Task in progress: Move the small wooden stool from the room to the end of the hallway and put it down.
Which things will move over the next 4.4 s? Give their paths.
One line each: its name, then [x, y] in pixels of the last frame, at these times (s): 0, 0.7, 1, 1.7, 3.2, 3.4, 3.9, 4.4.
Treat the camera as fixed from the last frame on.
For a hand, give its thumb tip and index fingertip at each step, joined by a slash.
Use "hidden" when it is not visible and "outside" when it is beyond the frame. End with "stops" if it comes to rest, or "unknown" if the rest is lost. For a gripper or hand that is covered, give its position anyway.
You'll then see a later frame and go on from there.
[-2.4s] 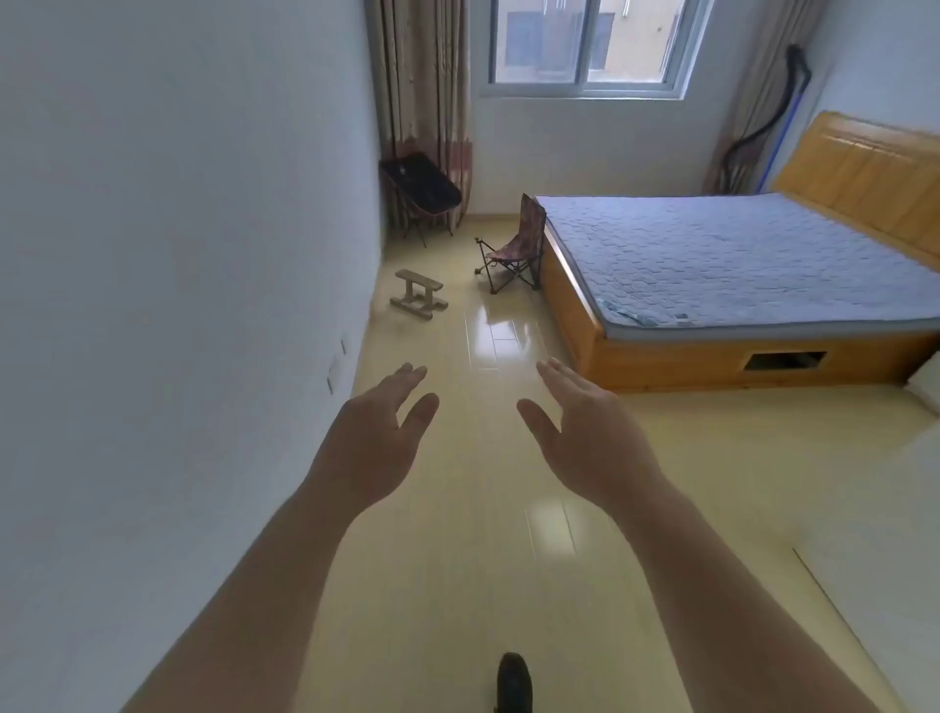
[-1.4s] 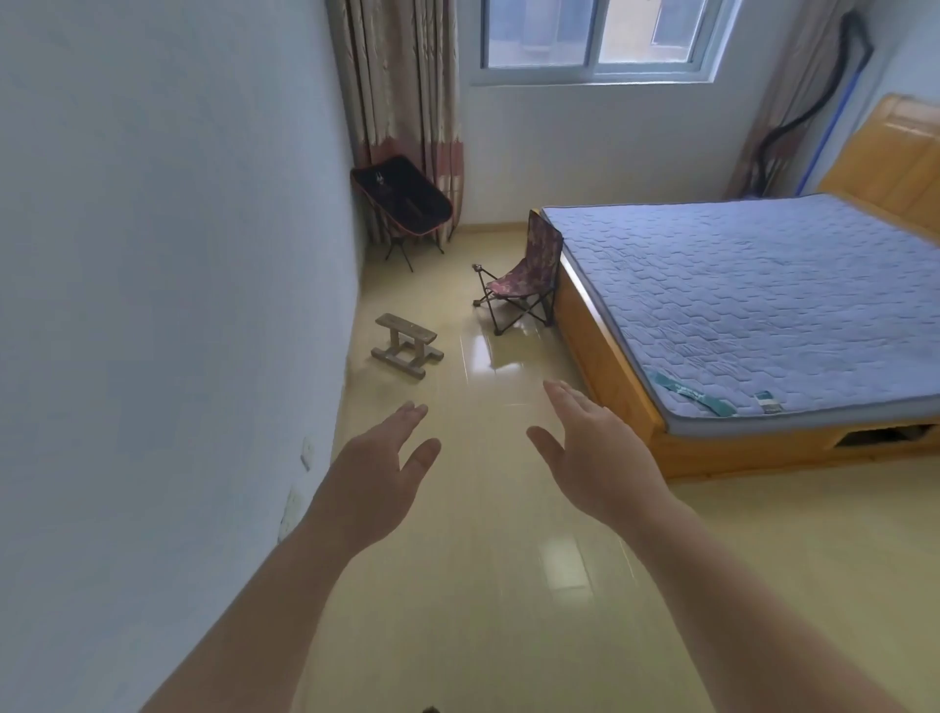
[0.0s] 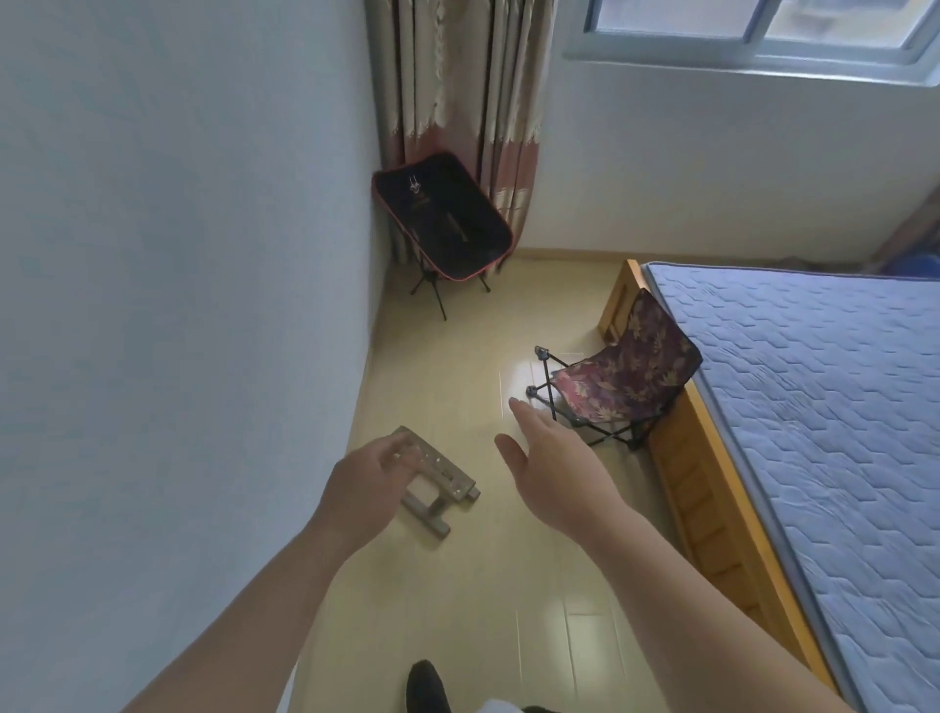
small wooden stool: [435, 476] [435, 476] [435, 476] [424, 470] [430, 428] [433, 388] [445, 275] [478, 143]
left hand: [415, 445]/[414, 430] [400, 312]/[406, 314] [399, 318]/[400, 328] [406, 429]/[407, 441] [420, 376]/[419, 381] [420, 328]/[428, 330] [434, 207]/[441, 203] [454, 66]/[455, 54]
right hand: [504, 431]/[516, 391] [444, 295]/[448, 287] [429, 310]/[431, 313] [437, 419]/[434, 424] [444, 370]/[443, 384] [452, 327]/[448, 343] [464, 214]/[462, 219] [490, 60]/[485, 68]

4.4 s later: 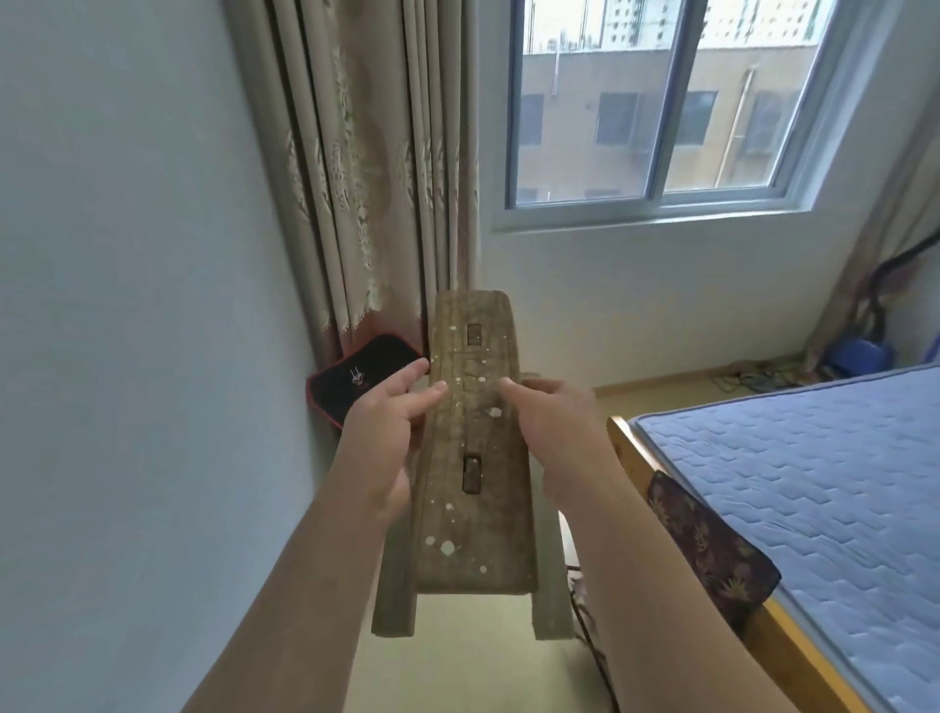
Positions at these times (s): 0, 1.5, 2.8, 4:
small wooden stool: [473, 434] [667, 322] outside hidden
left hand: [441, 391]/[434, 361] [649, 278]/[641, 259] outside unknown
right hand: [499, 375]/[493, 388] [703, 279]/[711, 272] outside unknown

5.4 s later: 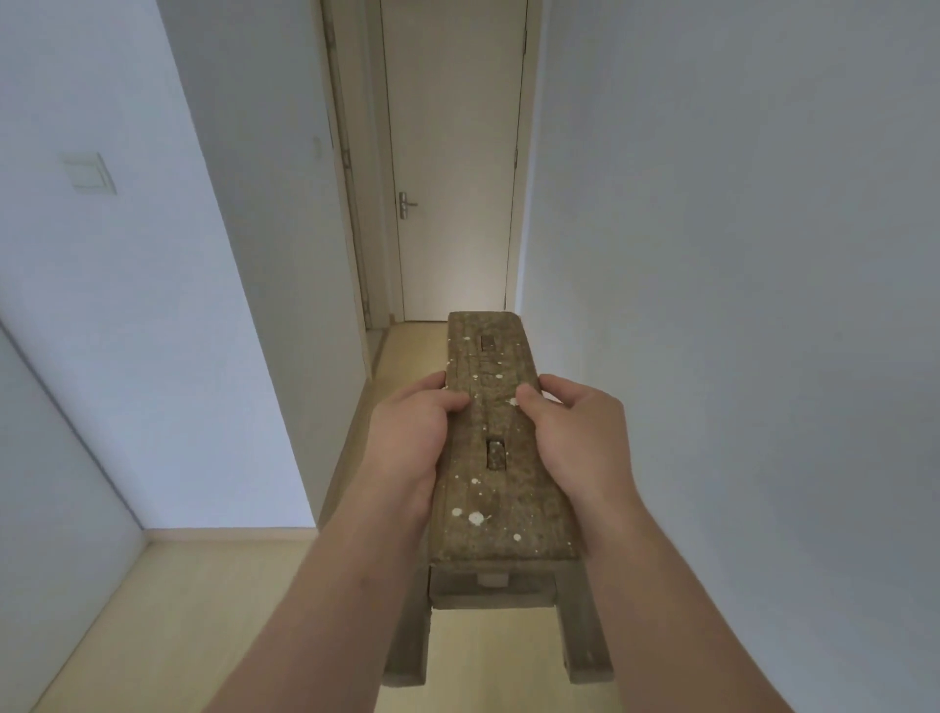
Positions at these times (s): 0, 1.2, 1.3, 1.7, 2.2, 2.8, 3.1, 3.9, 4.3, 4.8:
small wooden stool: [495, 438] [500, 245] [498, 241] [490, 218] [493, 204] [480, 193] [479, 187] [486, 187] [481, 200] [483, 209]
left hand: [465, 404]/[482, 372] [487, 228]/[489, 221] [485, 225]/[490, 216] [479, 203]/[484, 196] [483, 191]/[487, 187] [472, 183]/[474, 179] [472, 177]/[472, 175] [479, 182]/[480, 178] [477, 194]/[477, 196] [480, 204]/[479, 208]
right hand: [526, 384]/[521, 374] [513, 220]/[514, 222] [510, 217]/[512, 219] [500, 200]/[503, 202] [501, 188]/[503, 190] [486, 180]/[487, 182] [485, 174]/[487, 176] [491, 179]/[492, 180] [487, 194]/[487, 193] [487, 204]/[487, 204]

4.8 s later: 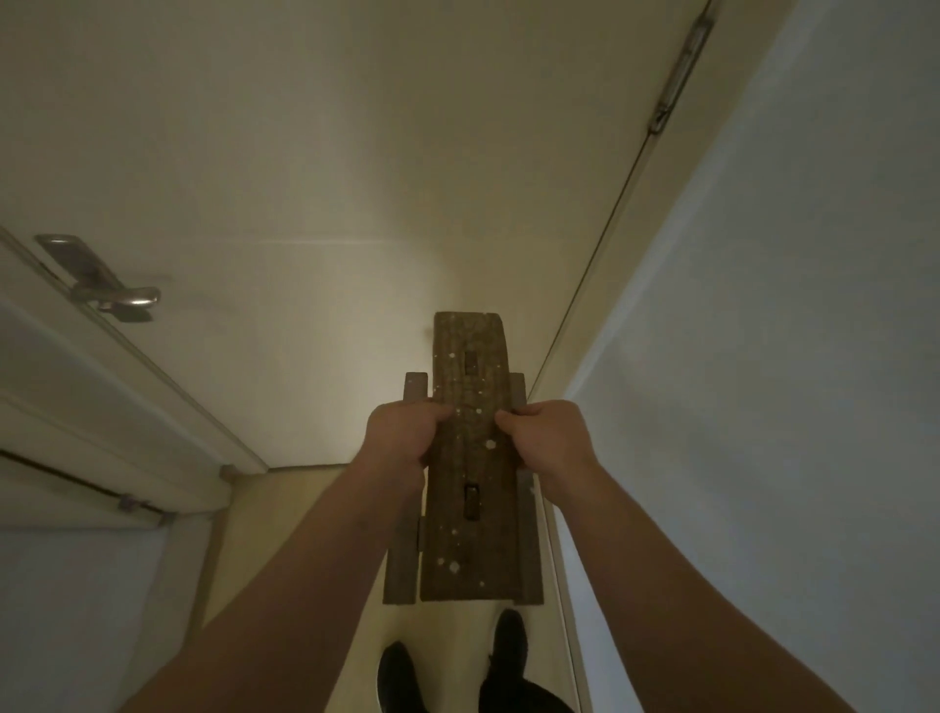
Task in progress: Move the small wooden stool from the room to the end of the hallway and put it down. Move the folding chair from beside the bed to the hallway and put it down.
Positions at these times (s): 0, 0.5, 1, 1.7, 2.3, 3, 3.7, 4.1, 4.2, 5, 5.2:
small wooden stool: [472, 451] [494, 424] [485, 455] [494, 497] [487, 500] [486, 501] [489, 484] stops
left hand: [455, 408]/[450, 410] [466, 432]/[461, 430] [472, 477]/[470, 473] [483, 508]/[483, 505] [476, 511]/[477, 507] [476, 552]/[478, 551] [476, 525]/[477, 525] [480, 521]/[473, 523] [478, 513]/[468, 523] [424, 393]/[417, 388] [369, 358]/[362, 352]
right hand: [495, 411]/[494, 420] [502, 427]/[504, 437] [500, 469]/[495, 473] [503, 511]/[500, 506] [499, 515]/[499, 507] [495, 545]/[500, 556] [494, 519]/[502, 533] [496, 518]/[504, 530] [502, 513]/[511, 522] [472, 373]/[478, 366] [434, 326]/[447, 315]

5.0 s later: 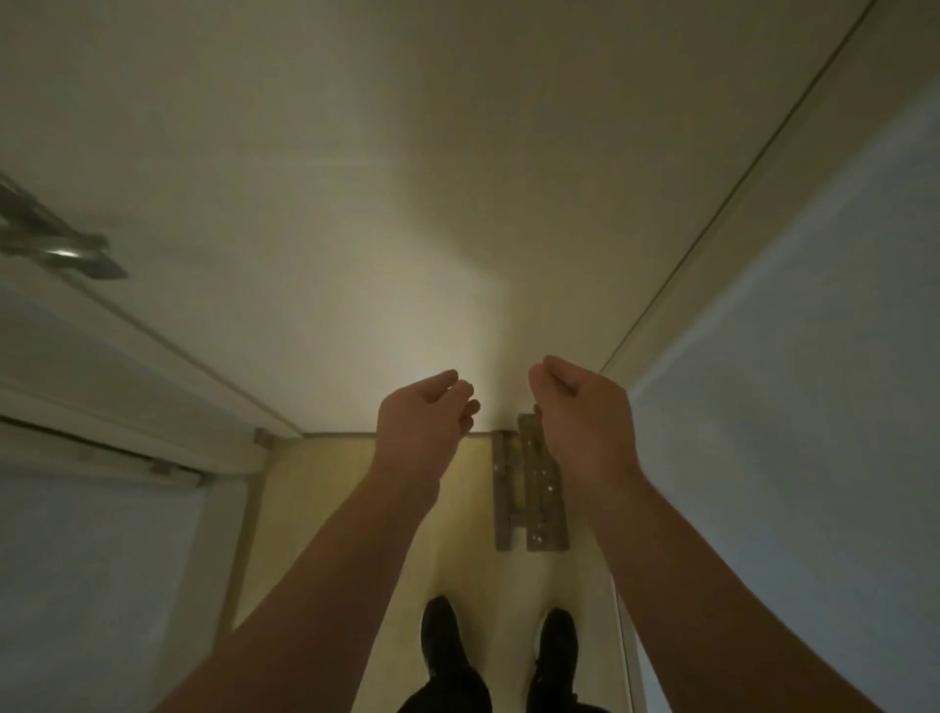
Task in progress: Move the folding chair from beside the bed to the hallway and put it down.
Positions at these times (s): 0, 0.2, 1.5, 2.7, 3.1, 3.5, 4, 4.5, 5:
left hand: [464, 389]/[455, 378] [370, 349]/[364, 335] unknown
right hand: [538, 364]/[545, 350] [479, 298]/[504, 277] unknown

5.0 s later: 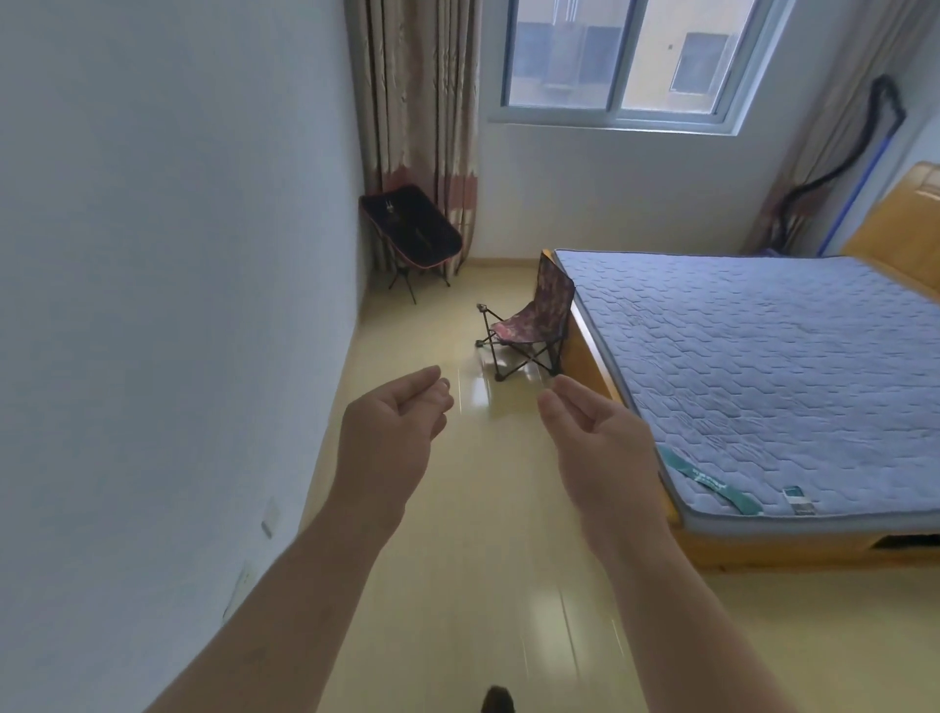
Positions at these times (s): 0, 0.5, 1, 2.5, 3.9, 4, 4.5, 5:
left hand: [439, 389]/[439, 370] [437, 221]/[437, 213] [409, 173]/[410, 170] [453, 110]/[455, 108] [565, 114]/[568, 113] [569, 116]/[572, 115] [584, 115]/[585, 113] [588, 145]/[591, 147]
right hand: [541, 396]/[557, 375] [493, 221]/[501, 222] [450, 167]/[460, 168] [471, 114]/[479, 116] [568, 116]/[575, 120] [569, 118]/[576, 122] [575, 122]/[579, 128] [569, 145]/[569, 154]

